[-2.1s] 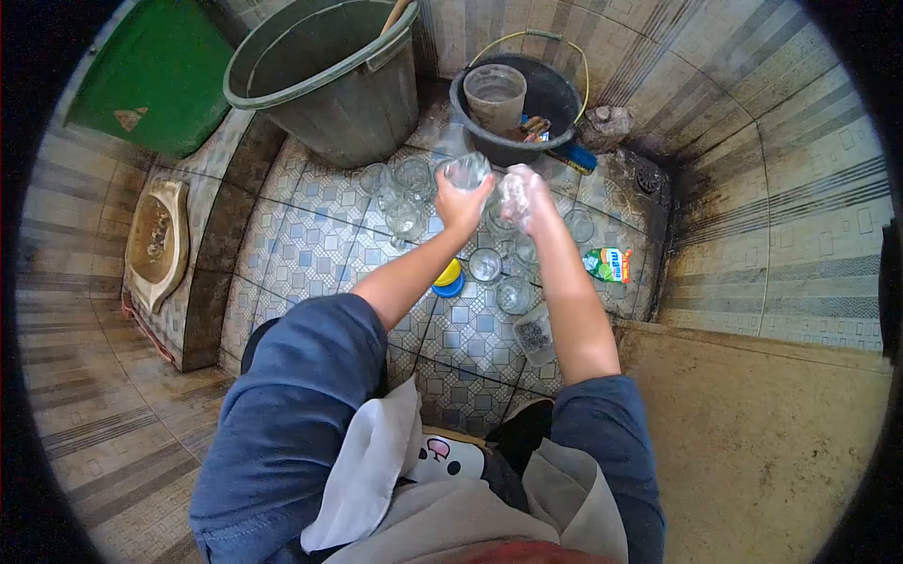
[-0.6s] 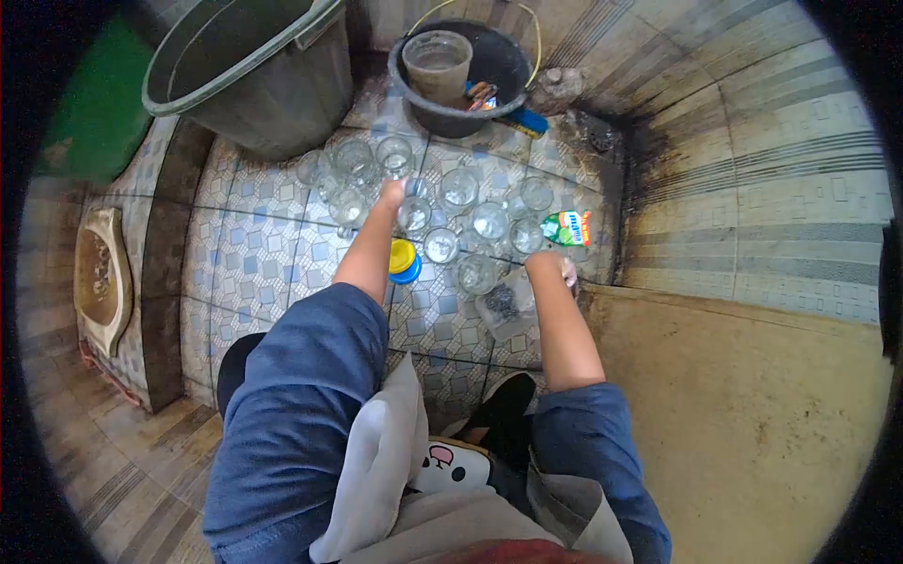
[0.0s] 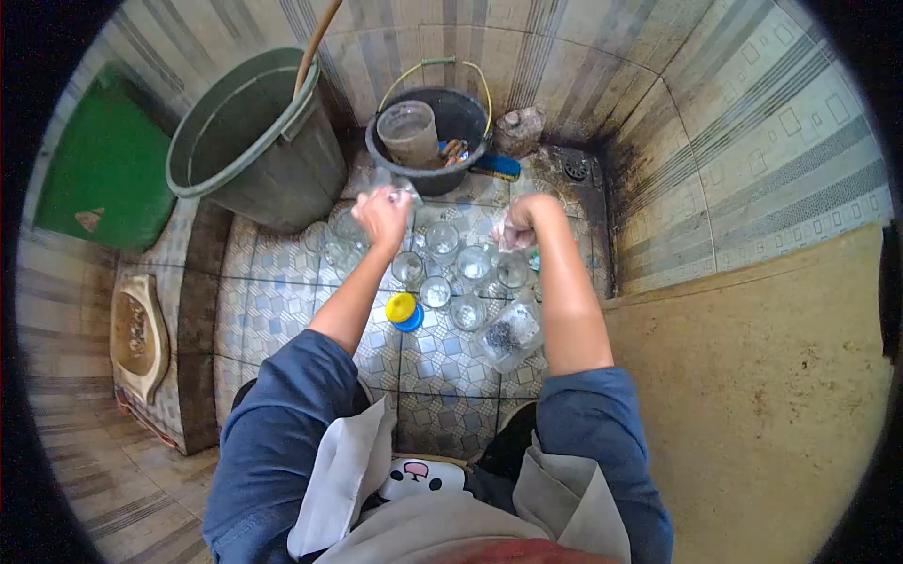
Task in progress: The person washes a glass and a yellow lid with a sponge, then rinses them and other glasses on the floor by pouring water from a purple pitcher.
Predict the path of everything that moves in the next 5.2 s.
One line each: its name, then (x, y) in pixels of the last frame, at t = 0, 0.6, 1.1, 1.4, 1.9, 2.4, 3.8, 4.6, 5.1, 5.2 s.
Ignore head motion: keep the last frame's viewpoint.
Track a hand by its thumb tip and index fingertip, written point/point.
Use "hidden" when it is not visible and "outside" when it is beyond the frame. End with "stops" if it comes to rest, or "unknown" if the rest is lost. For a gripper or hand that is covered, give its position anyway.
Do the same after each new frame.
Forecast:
soapy sponge: (505, 233) (460, 142) (414, 168) (420, 121) (459, 101) (482, 94) (496, 268) (521, 329) (525, 316) (522, 302)
clear glass mug: (394, 195) (441, 141) (409, 158) (385, 134) (430, 140) (433, 131) (411, 184) (400, 220) (410, 222) (409, 222)
left hand: (397, 194)/(387, 196) (447, 124)/(421, 134) (417, 128)/(392, 134) (377, 85)/(353, 115) (415, 111)/(436, 121) (411, 120)/(441, 114) (434, 186)/(389, 167) (416, 228)/(380, 217) (424, 237)/(398, 212) (423, 235)/(397, 212)
right hand: (505, 245)/(503, 248) (432, 139)/(417, 143) (391, 167)/(374, 138) (408, 131)/(416, 116) (423, 106)/(442, 101) (462, 87)/(458, 81) (476, 263)/(490, 271) (512, 333)/(520, 329) (505, 320)/(515, 323) (512, 324)/(517, 323)

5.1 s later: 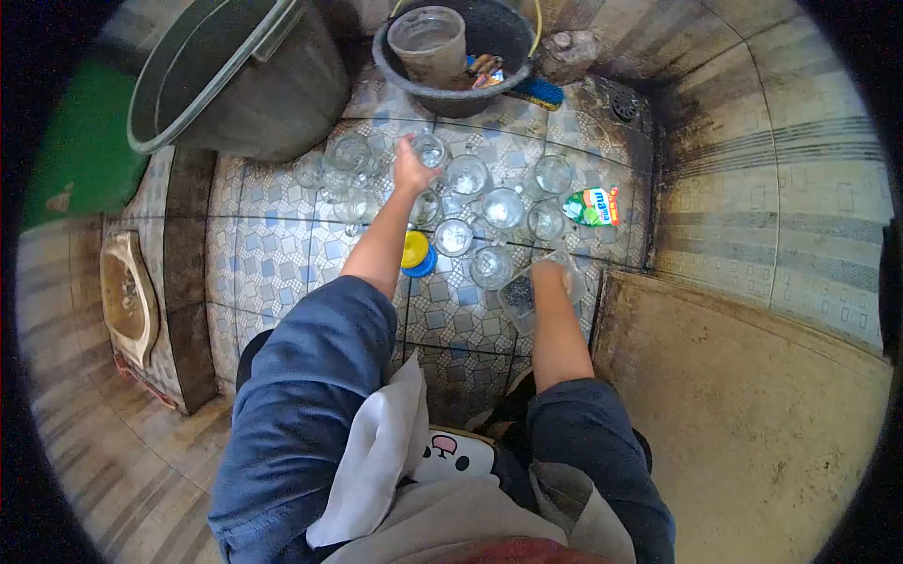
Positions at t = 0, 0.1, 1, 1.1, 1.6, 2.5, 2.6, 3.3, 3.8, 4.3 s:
soapy sponge: (553, 271) (552, 258) (514, 145) (521, 130) (561, 118) (522, 15) (513, 30) (586, 70) (612, 45) (451, 166)
clear glass mug: (356, 204) (356, 204) (365, 243) (367, 217) (528, 122) (409, 43) (443, 51) (470, 109) (520, 122) (387, 93)
left hand: (442, 168)/(412, 137) (441, 166)/(411, 137) (372, 218)/(345, 213) (389, 206)/(353, 195) (533, 131)/(477, 109) outside/(340, 9) outside/(376, 16) (499, 59)/(532, 72) (557, 122)/(542, 90) (435, 92)/(381, 52)
right hand: (530, 274)/(540, 277) (539, 282)/(544, 279) (505, 176)/(519, 169) (515, 174)/(525, 161) (549, 122)/(570, 117) (486, 42)/(544, 33) (466, 42)/(509, 43) (547, 27)/(525, 28) (616, 26)/(600, 10) (452, 103)/(428, 109)

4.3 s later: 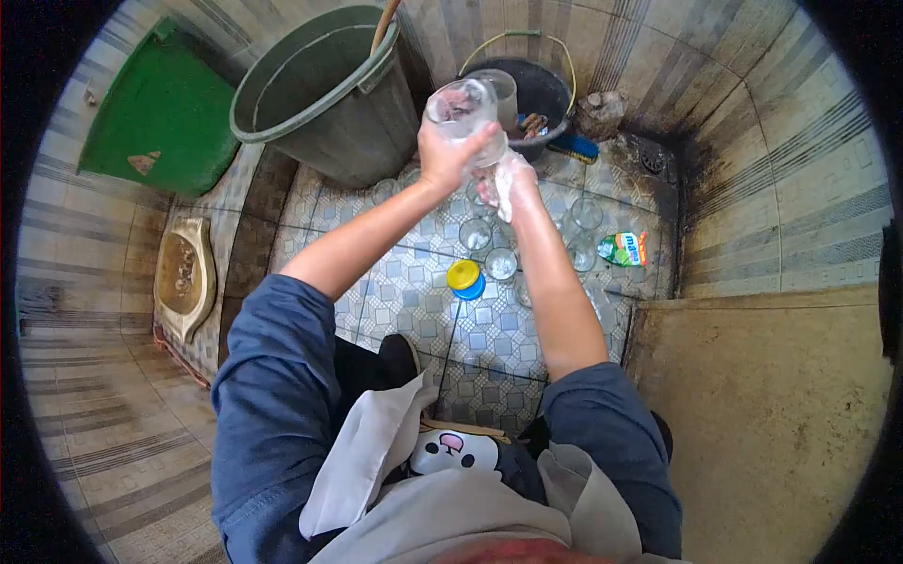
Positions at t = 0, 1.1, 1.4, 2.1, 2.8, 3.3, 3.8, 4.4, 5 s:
soapy sponge: (504, 186) (466, 204) (467, 200) (595, 120) (546, 159) (518, 98) (523, 77) (527, 127) (624, 99)
clear glass mug: (467, 121) (438, 247) stops
tall clear glass mug: (422, 187) (422, 187) (422, 187) (532, 140) (578, 171) (548, 124) (539, 124) (529, 98) (536, 113)
left hand: (496, 127)/(461, 97) (449, 262)/(431, 234) (445, 213)/(424, 210) (543, 151)/(529, 138) (578, 164)/(548, 167) (521, 126)/(494, 127) (509, 91)/(547, 67) (481, 40)/(515, 55) (501, 79)/(517, 91)
right hand: (506, 139)/(489, 143) (454, 193)/(455, 207) (455, 195)/(457, 212) (576, 120)/(595, 111) (524, 146)/(508, 114) (522, 105)/(501, 70) (518, 108)/(515, 68) (503, 126)/(511, 77) (602, 97)/(633, 93)

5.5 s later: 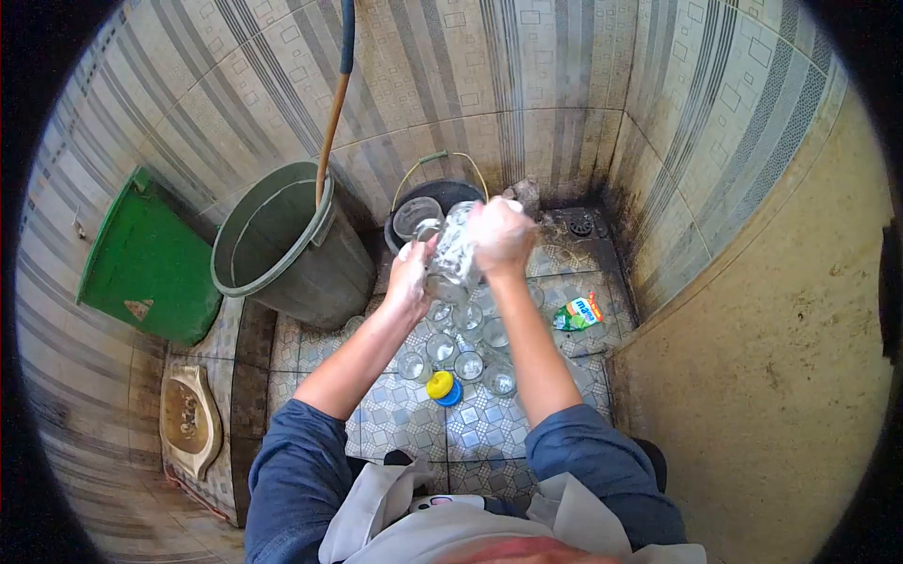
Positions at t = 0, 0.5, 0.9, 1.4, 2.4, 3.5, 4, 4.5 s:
soapy sponge: (497, 214) (489, 211) (509, 216) (482, 215) (564, 360) (569, 363) (552, 331) (525, 251)
tall clear glass mug: (454, 251) (441, 232) (460, 252) (430, 246) (385, 299) (407, 319) stops
tall clear glass mug: (357, 329) (357, 329) (357, 329) (357, 329) (357, 329) (357, 329) (364, 333) (377, 311)
left hand: (425, 242)/(430, 246) (431, 235)/(459, 230) (440, 222)/(469, 230) (416, 227)/(434, 224) (406, 302)/(372, 297) (390, 331)/(389, 336) (364, 347)/(354, 348) (387, 304)/(369, 301)
right hand: (469, 207)/(478, 221) (484, 197)/(484, 185) (495, 195)/(490, 197) (453, 218)/(457, 213) (553, 375)/(557, 374) (555, 374)/(563, 373) (550, 346)/(552, 348) (510, 258)/(520, 265)

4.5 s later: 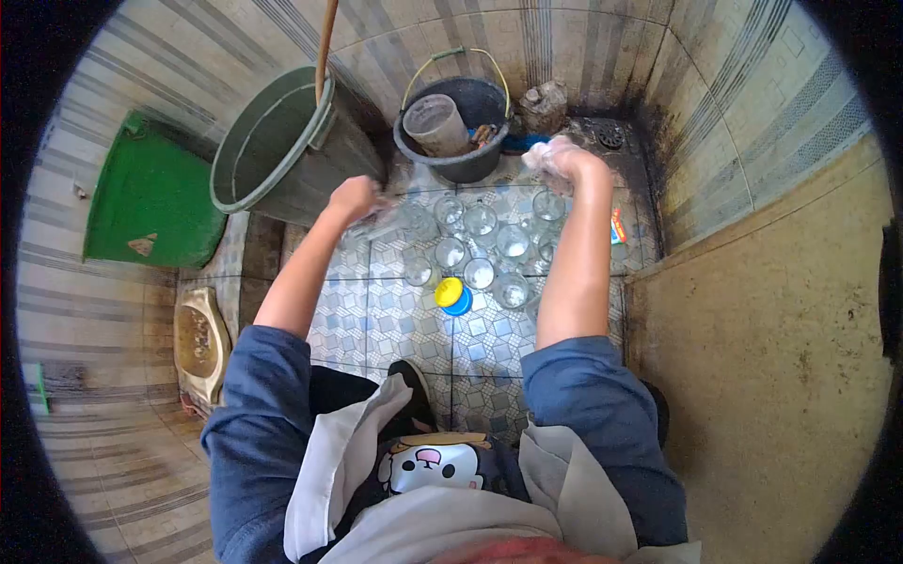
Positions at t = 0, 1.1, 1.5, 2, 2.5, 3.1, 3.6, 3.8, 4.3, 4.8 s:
soapy sponge: (546, 155) (415, 124) (435, 110) (422, 146) (479, 93) (487, 108) (449, 167) (430, 219) (579, 286) (574, 293)
tall clear glass mug: (372, 216) (427, 135) (397, 128) (434, 137) (453, 161) (434, 175) (397, 144) (394, 157) (365, 239) (378, 242)
left hand: (390, 207)/(372, 204) (407, 177)/(411, 172) (396, 143)/(369, 143) (382, 112)/(415, 132) (404, 127)/(400, 154) (433, 145)/(457, 151) (411, 150)/(393, 122) (416, 156)/(375, 131) (376, 230)/(355, 225) (392, 250)/(372, 239)
right hand: (528, 160)/(539, 170) (398, 173)/(394, 121) (428, 130)/(434, 114) (395, 147)/(405, 141) (471, 86)/(473, 80) (459, 98)/(467, 99) (448, 136)/(431, 135) (436, 165)/(409, 163) (560, 288)/(569, 291) (565, 292)/(581, 286)

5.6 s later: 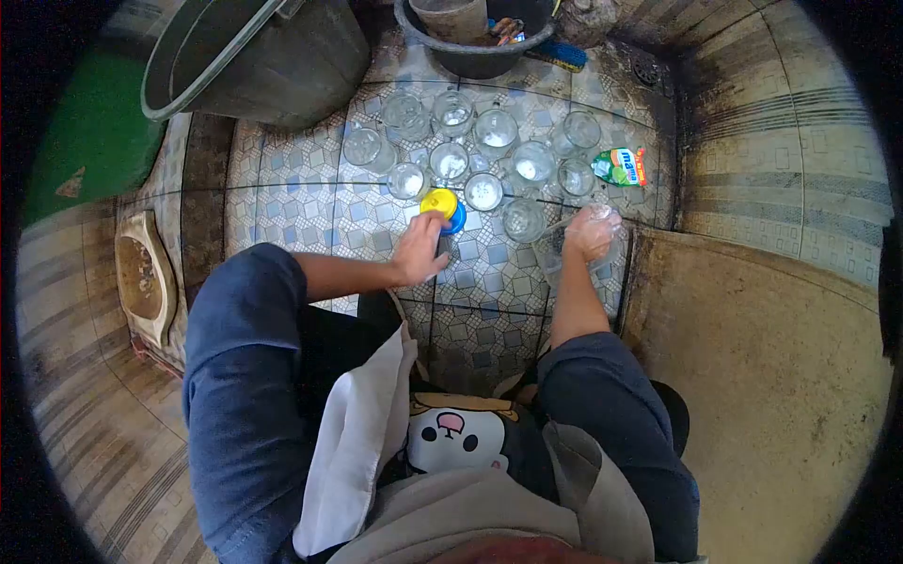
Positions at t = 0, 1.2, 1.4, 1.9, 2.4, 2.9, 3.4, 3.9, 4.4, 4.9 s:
soapy sponge: (600, 217) (518, 30) (503, 32) (545, 19) (545, 22) (505, 46) (585, 18) (534, 19) (559, 18) (519, 36)
yellow lid: (439, 204) (463, 81) (493, 18) (524, 20) (501, 29) (495, 1) (515, 25) (510, 7) (513, 23) (504, 13)
left hand: (442, 252)/(438, 221) (450, 64)/(498, 71) (484, 2)/(539, 20) outside/(590, 14) outside outside outside/(568, 2) outside outside outside
right hand: (589, 210)/(609, 218) (489, 40)/(525, 29) (477, 31)/(495, 23) (561, 1)/(542, 4) (530, 16)/(534, 16) (507, 29)/(514, 42) (578, 13)/(574, 13) (503, 13)/(513, 11) (538, 11)/(546, 15) (516, 21)/(517, 24)

